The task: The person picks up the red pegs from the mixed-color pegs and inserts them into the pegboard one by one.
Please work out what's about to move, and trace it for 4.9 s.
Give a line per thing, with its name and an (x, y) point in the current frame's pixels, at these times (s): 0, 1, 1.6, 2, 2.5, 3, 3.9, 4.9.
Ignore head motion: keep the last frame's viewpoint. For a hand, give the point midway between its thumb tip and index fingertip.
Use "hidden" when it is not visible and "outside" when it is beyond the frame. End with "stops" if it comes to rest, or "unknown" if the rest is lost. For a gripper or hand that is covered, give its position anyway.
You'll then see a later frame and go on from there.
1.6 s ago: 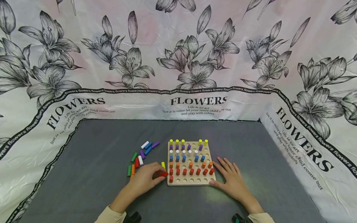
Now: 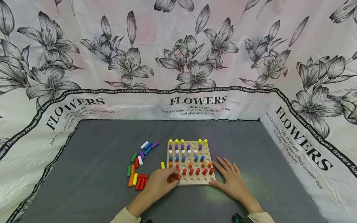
red peg: (143, 176) (143, 176) (143, 176) (143, 176) (143, 176) (144, 176) (149, 171) (173, 170)
left hand: (183, 178) (182, 179) (182, 178) (175, 171) (150, 171) (149, 176) (154, 171) (178, 171)

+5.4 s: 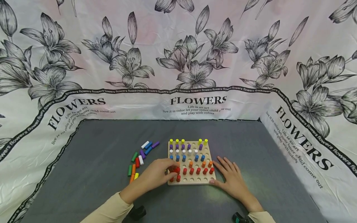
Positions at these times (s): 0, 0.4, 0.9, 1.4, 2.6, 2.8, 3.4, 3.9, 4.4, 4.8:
red peg: (176, 170) (181, 170) (184, 170) (186, 175) (186, 176) stops
left hand: (182, 170) (186, 171) (189, 171) (190, 175) (190, 178) (190, 179) (190, 177) (181, 168) (153, 169) (143, 176)

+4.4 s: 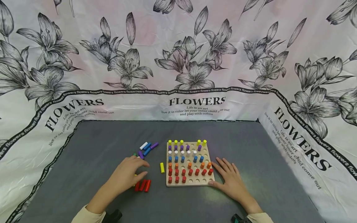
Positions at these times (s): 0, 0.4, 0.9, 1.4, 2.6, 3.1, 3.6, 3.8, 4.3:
red peg: (137, 186) (137, 186) (139, 184) (139, 182) (145, 177) (153, 174) (168, 171) (175, 171) (185, 172)
left hand: (152, 170) (142, 177) (144, 184) (145, 182) (149, 176) (157, 173) (173, 171) (179, 171) (189, 173)

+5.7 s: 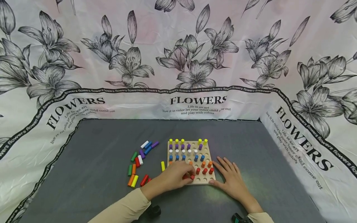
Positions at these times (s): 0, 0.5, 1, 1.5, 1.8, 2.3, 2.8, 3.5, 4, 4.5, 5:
red peg: (144, 180) (144, 180) (144, 180) (144, 180) (144, 180) (145, 180) (144, 179) (145, 179) (144, 177) (146, 171) (151, 168)
left hand: (197, 178) (196, 177) (181, 162) (161, 169) (154, 175) (151, 180) (150, 180) (151, 179) (151, 176) (152, 171) (157, 168)

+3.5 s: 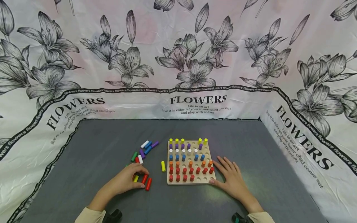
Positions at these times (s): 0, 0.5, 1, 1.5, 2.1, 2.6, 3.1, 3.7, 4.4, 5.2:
red peg: (144, 179) (144, 176) (146, 171) (151, 168) (158, 167) (165, 167) (175, 167) (187, 165) (198, 173) (199, 174)
left hand: (151, 179) (151, 176) (152, 171) (157, 168) (164, 166) (170, 167) (181, 167) (192, 166) (203, 174) (205, 175)

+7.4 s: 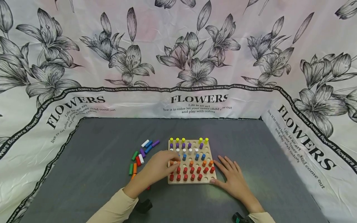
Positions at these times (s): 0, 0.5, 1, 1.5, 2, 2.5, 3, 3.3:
left hand: (183, 163) (161, 156) (148, 158) (144, 160) stops

